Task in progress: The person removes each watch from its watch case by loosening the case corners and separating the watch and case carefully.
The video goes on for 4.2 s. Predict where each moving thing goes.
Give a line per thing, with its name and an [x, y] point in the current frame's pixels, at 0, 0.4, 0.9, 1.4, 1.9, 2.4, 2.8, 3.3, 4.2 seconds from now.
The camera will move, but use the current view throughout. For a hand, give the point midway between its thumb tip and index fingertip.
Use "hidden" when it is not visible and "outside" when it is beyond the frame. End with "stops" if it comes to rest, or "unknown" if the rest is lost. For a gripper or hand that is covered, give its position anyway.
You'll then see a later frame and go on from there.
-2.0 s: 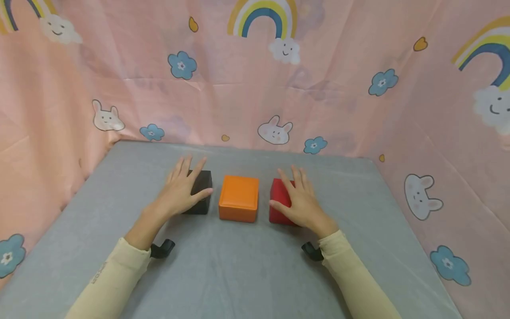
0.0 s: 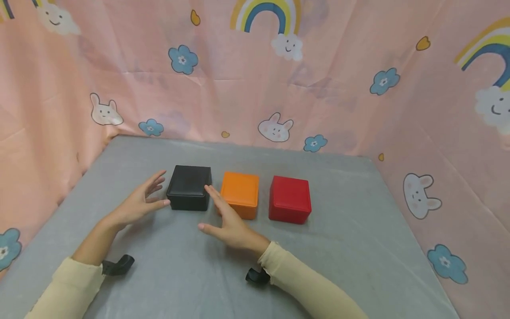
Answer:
left hand: [177, 184] [179, 186] [183, 186] [184, 185] [184, 186] [185, 185] [185, 184] [185, 181] [186, 173]
right hand: [210, 205] [206, 206] [206, 198] [208, 198] [211, 195] [212, 194] stops

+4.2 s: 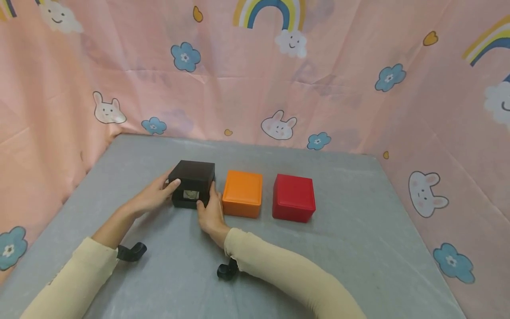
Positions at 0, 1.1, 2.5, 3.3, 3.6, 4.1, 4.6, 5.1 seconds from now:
left hand: [190, 171] [188, 162] [189, 158] [191, 178] [197, 180] stops

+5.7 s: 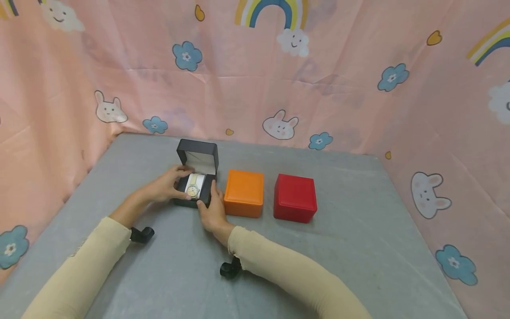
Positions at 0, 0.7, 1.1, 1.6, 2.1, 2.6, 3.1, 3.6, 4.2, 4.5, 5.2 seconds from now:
gold wristwatch with cream strap: [193, 189] [193, 189] [193, 189] [194, 190] [194, 186] [187, 172] [185, 179] [185, 180] [189, 186] [188, 186] [193, 191]
white watch cushion: [194, 185] [195, 185] [195, 186] [194, 186] [195, 183] [187, 169] [186, 178] [185, 181] [189, 187] [189, 187] [193, 188]
left hand: [201, 182] [203, 184] [202, 185] [202, 184] [203, 180] [194, 167] [193, 175] [191, 177] [196, 182] stops
right hand: [215, 190] [215, 190] [215, 190] [215, 190] [215, 190] [215, 190] [213, 191] [207, 183] [197, 185] stops

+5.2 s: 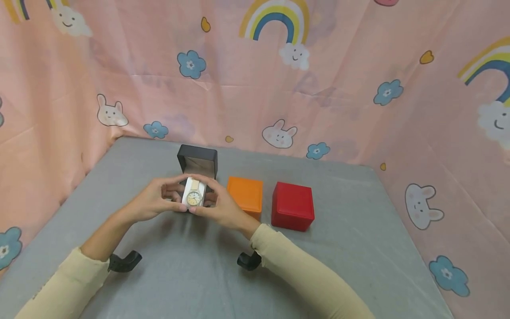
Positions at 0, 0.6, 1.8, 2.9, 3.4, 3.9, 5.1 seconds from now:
gold wristwatch with cream strap: [194, 196] [196, 196] [203, 198] [202, 205] [207, 202] [211, 201] [212, 201]
white watch cushion: [194, 192] [195, 193] [200, 196] [198, 200] [201, 198] stops
left hand: [198, 190] [200, 191] [206, 193] [204, 200] [208, 196] [212, 194] [214, 197]
right hand: [199, 191] [200, 194] [206, 196] [206, 203] [209, 200] [211, 197] [213, 199]

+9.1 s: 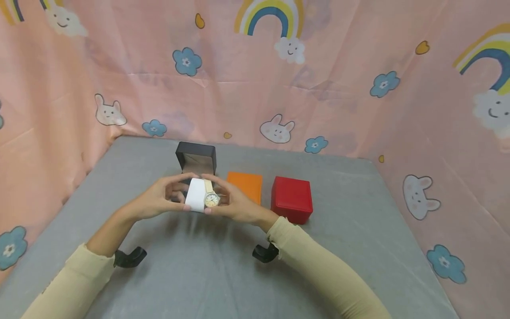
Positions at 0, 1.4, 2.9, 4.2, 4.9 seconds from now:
gold wristwatch with cream strap: [211, 197] [217, 196] [203, 227] [198, 240] [199, 240]
left hand: [203, 191] [205, 191] [194, 183] stops
right hand: [211, 193] [221, 184] [212, 214] [207, 230] [208, 230]

